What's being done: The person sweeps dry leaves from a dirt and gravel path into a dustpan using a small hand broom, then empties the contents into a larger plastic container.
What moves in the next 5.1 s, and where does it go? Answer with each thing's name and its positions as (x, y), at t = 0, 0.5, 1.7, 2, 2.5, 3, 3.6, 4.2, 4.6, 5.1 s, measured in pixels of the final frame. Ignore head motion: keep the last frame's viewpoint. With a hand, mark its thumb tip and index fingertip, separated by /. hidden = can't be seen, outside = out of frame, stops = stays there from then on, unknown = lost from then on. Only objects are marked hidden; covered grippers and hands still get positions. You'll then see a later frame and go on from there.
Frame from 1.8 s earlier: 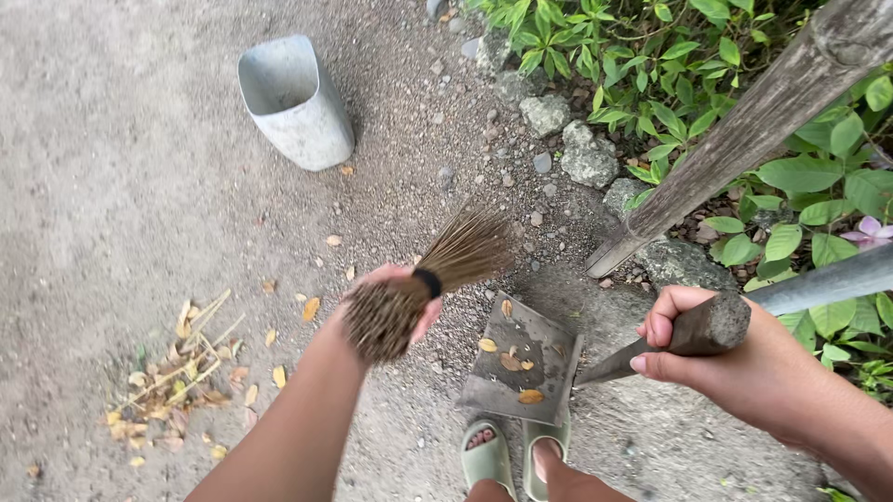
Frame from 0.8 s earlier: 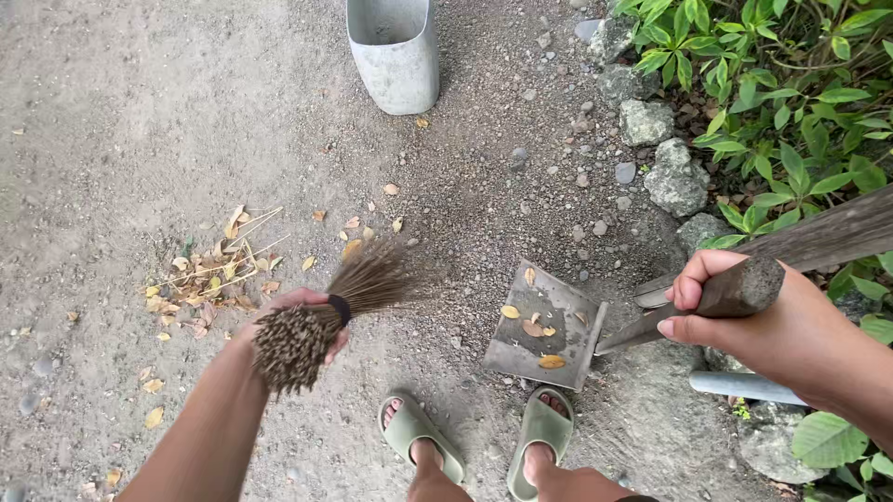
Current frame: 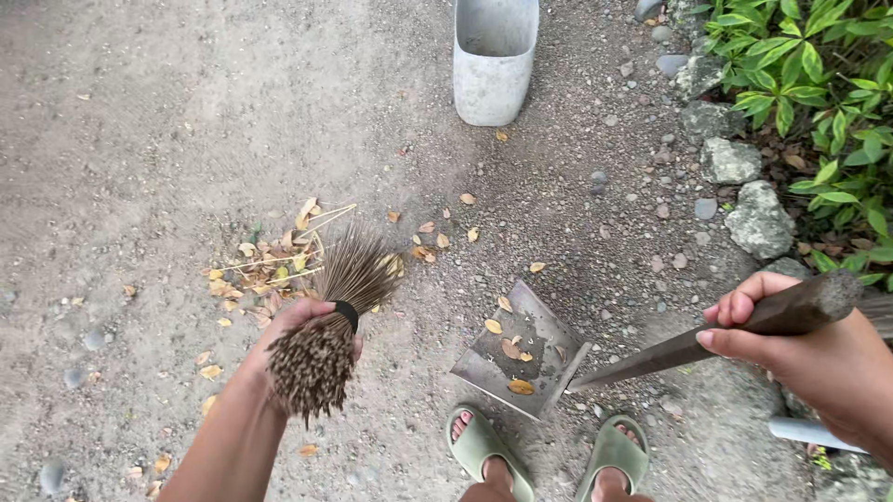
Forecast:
stick hand broom with black band: (345, 310) (468, 219) (478, 129) (417, 231) (426, 333) (374, 405) outside outside outside outside
metal dustpan with long wooden handle: (537, 356) (544, 298) (590, 239) (607, 239) (509, 263) (445, 322) (253, 393) (166, 389) (139, 349) (108, 328)
left hand: (332, 304)/(339, 319) (454, 209)/(470, 226) (435, 127)/(466, 119) (391, 224)/(404, 233) (413, 339)/(421, 349) (368, 413)/(391, 432) outside outside outside outside
right hand: (709, 343)/(737, 325) (722, 291)/(752, 273) (772, 230)/(801, 215) (754, 218)/(781, 198) (599, 214)/(615, 195) (518, 250)/(527, 232) (325, 270)/(316, 248) (192, 233)/(172, 211) (167, 229)/(150, 213) (134, 223)/(115, 205)

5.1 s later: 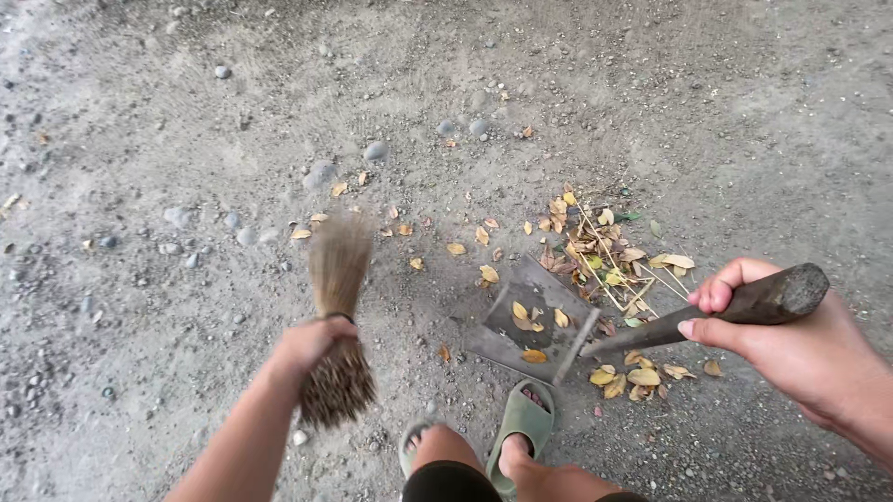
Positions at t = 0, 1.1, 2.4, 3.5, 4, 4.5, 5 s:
stick hand broom with black band: (336, 315) (249, 261) (265, 260) (369, 231) (369, 316) (423, 315) (458, 322)
metal dustpan with long wooden handle: (541, 326) (349, 259) (414, 284) (485, 341) (535, 369) (575, 380) (577, 366)
left hand: (351, 329)/(345, 336) (248, 276)/(251, 287) (254, 263)/(252, 284) (387, 245)/(380, 255) (374, 328)/(375, 342) (418, 296)/(422, 321) (456, 305)/(456, 329)
right hand: (688, 331)/(713, 312) (491, 271)/(510, 256) (537, 341)/(556, 335) (594, 415)/(623, 416) (656, 460)/(688, 462) (679, 472)/(711, 484) (697, 460)/(729, 466)

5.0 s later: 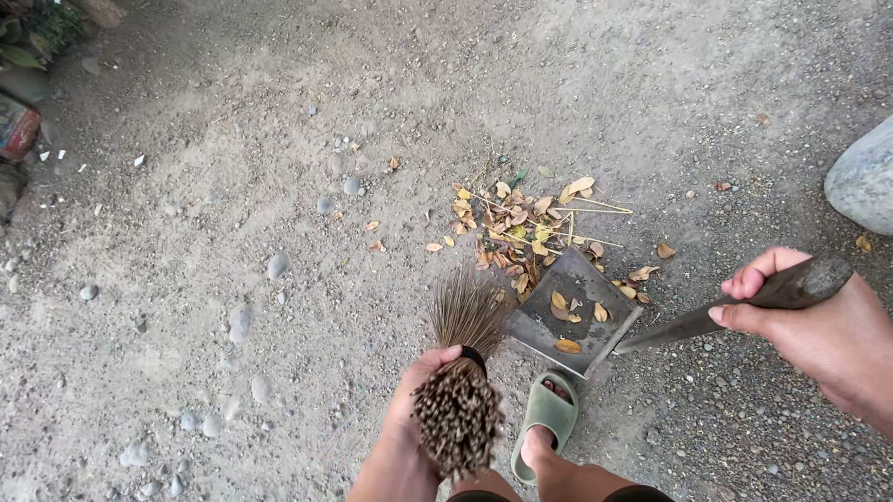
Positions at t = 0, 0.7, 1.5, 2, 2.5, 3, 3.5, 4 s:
stick hand broom with black band: (465, 360) (250, 275) (231, 169) (277, 233) (324, 178) (363, 120) (338, 235) (454, 192)
metal dustpan with long wooden handle: (582, 317) (471, 280) (344, 241) (354, 213) (371, 228) (391, 275) (450, 327) (487, 342)
left hand: (452, 347)/(468, 366) (264, 287)/(266, 302) (243, 192)/(240, 196) (266, 248)/(283, 243) (328, 202)/(325, 206) (365, 147)/(367, 151) (317, 260)/(330, 228) (438, 222)/(436, 205)
right hand: (721, 319)/(745, 307) (590, 281)/(612, 268) (455, 256)/(471, 244) (448, 246)/(463, 238) (462, 284)/(481, 280) (473, 364)/(496, 361) (530, 443)/(560, 446) (538, 480)/(571, 490)

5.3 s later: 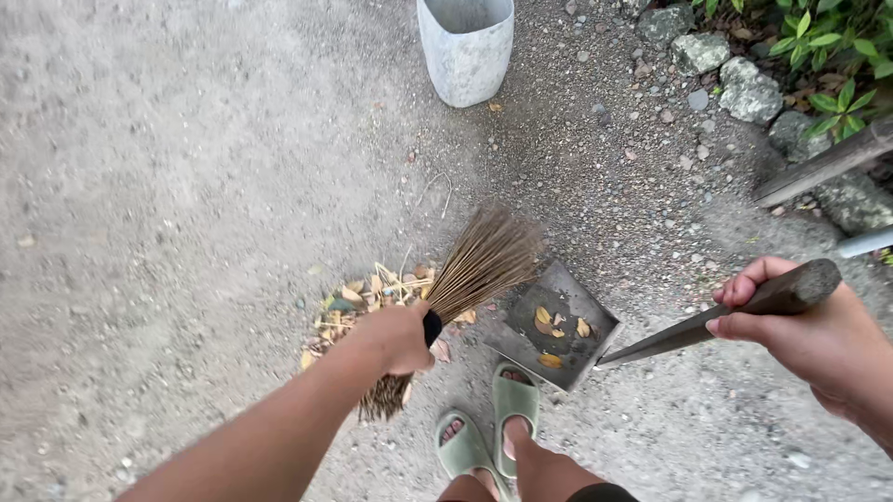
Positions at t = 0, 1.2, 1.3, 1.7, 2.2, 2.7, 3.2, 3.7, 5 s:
stick hand broom with black band: (440, 310) (322, 314) (331, 289) (441, 159) (451, 60) (377, 102) (381, 195) (418, 259) (355, 104)
metal dustpan with long wooden handle: (561, 328) (435, 327) (427, 316) (471, 226) (530, 35) (566, 48) (557, 83) (572, 112) (457, 78)
left hand: (418, 365)/(417, 321) (322, 375)/(301, 323) (335, 336)/(314, 289) (434, 201)/(429, 164) (454, 84)/(428, 79) (380, 117)/(368, 130) (386, 211)/(377, 218) (425, 296)/(422, 279) (379, 119)/(349, 119)
right hand: (716, 330)/(737, 311) (529, 275)/(536, 251) (523, 268)/(537, 244) (565, 188)/(577, 163) (604, 79)/(610, 49) (638, 38)/(640, 12) (643, 44)/(648, 21) (645, 55)/(646, 29) outside

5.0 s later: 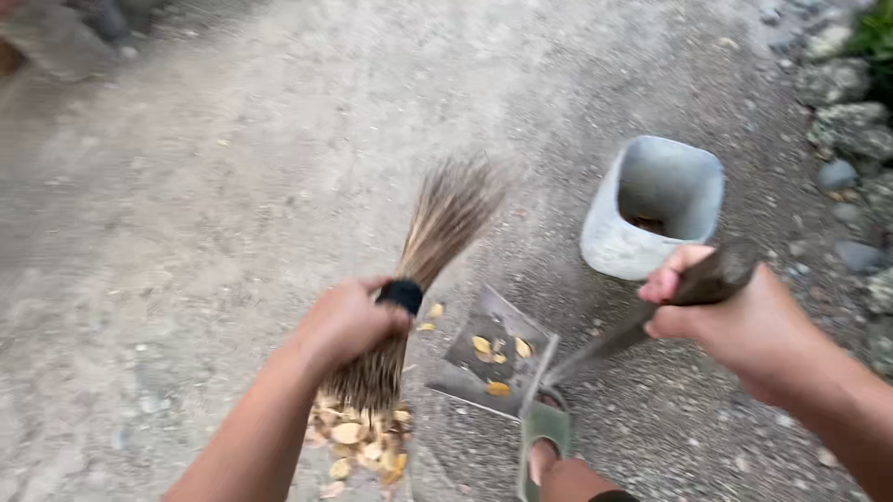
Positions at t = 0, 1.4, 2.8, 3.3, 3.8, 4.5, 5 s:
stick hand broom with black band: (407, 284) (469, 209) (255, 438) outside outside (289, 448) (350, 461)
metal dustpan with long wooden handle: (502, 356) (491, 286) (431, 326) (417, 319) (422, 321) (394, 334) (393, 333)
pile of dry leaves and twigs: (359, 436) (359, 436) (359, 436) (359, 436) (359, 436) (359, 436) (287, 349)
left hand: (407, 324)/(397, 284) (478, 236)/(458, 229) (268, 473)/(242, 483) outside outside (319, 437)/(316, 464) (367, 479)/(375, 486)
right hand: (654, 329)/(665, 304) (626, 281)/(638, 252) (486, 249)/(477, 231) (435, 224)/(424, 212) (414, 213)/(402, 199) (379, 244)/(370, 233) (381, 244)/(370, 233)

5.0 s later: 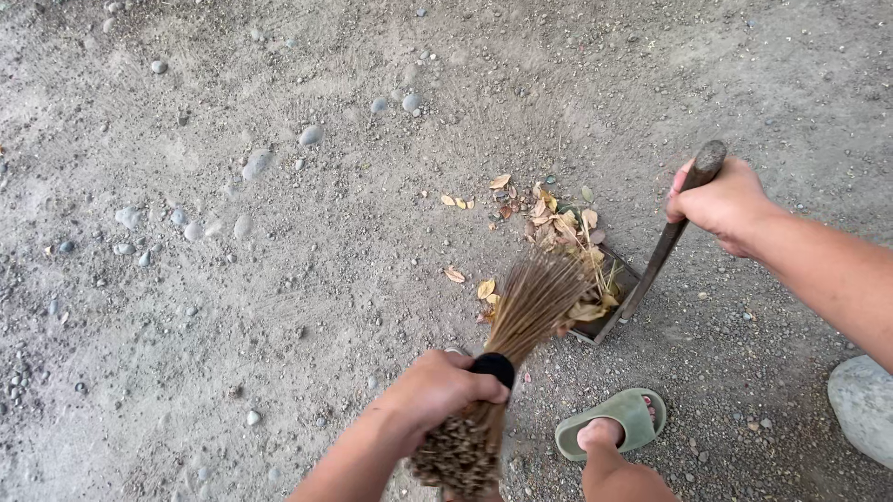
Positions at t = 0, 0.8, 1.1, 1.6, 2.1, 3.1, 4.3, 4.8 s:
stick hand broom with black band: (497, 363) (504, 285) (466, 329) (516, 278) (470, 334) (789, 393) outside outside
metal dustpan with long wooden handle: (589, 290) (594, 289) (594, 297) (601, 304) (612, 328) outside outside outside
pile of dry leaves and twigs: (565, 258) (578, 283) (599, 281) (588, 293) (589, 318) outside outside hidden
left hand: (502, 394)/(493, 396) (499, 318)/(478, 317) (458, 360)/(451, 340) (518, 307)/(492, 300) (468, 374)/(462, 351) (842, 348)/(846, 376) outside outside
right hand: (669, 214)/(674, 195) (692, 222)/(706, 206) (687, 233)/(701, 217) (699, 255)/(716, 242) (737, 306)/(754, 290) outside unknown

